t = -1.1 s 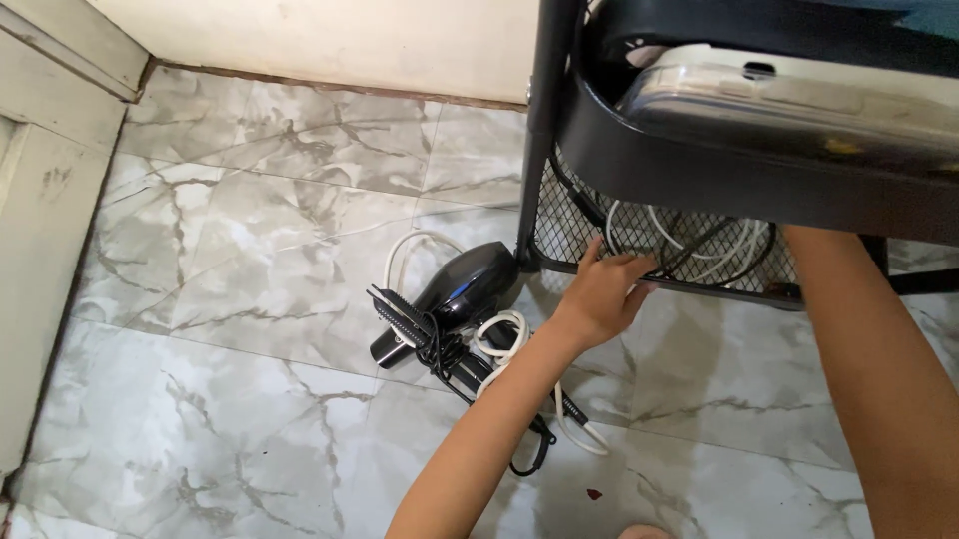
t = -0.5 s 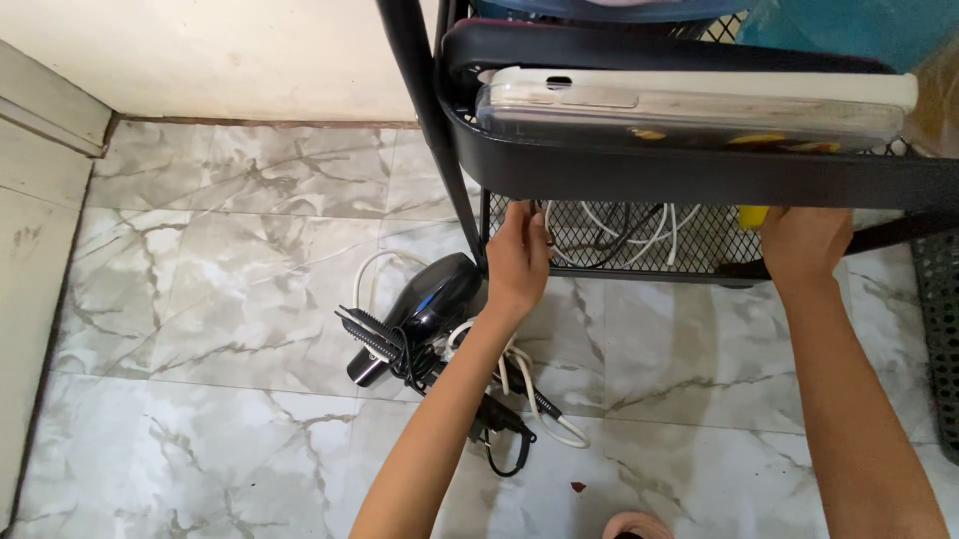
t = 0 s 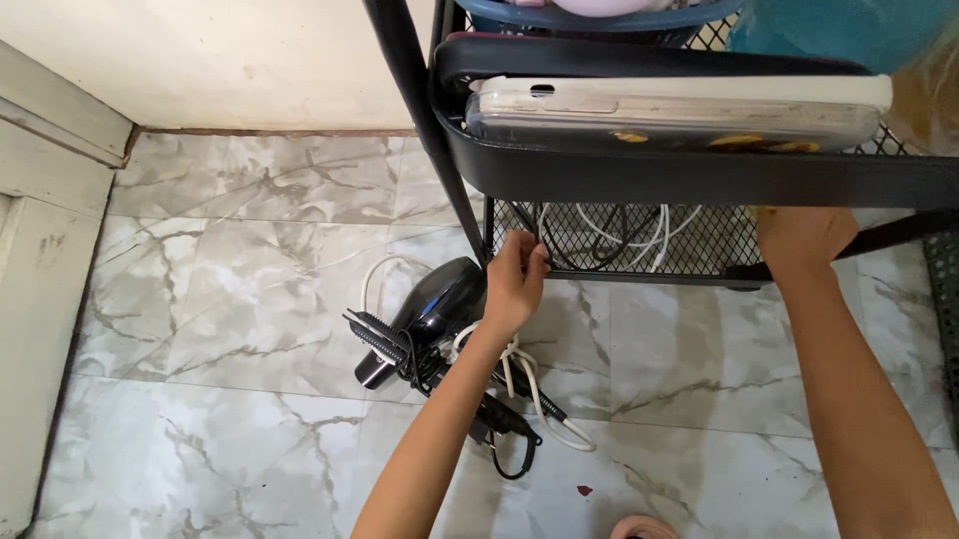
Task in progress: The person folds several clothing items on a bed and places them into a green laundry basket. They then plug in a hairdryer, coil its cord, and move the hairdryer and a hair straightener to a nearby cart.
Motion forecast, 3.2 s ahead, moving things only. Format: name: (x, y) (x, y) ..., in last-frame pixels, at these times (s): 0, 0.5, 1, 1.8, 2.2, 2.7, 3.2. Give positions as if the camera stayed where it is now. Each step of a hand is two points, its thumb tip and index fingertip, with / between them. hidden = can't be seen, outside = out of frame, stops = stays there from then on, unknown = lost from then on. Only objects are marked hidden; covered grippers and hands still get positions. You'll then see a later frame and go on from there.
tangled white and black cables: (607, 237) (614, 241) (592, 236) (605, 316) (633, 305) (577, 286) (505, 332)
left hand: (539, 245)/(535, 247) (552, 253)/(553, 251) (518, 284)/(533, 276) (496, 348)/(499, 326) (587, 300)/(598, 308) (522, 292)/(523, 309) (454, 345)/(422, 341)
right hand: (771, 192)/(780, 194) (737, 155)/(758, 152) (679, 215)/(667, 205) (701, 354)/(702, 331) (667, 466)/(619, 418) (622, 261)/(644, 202) (546, 311)/(544, 291)

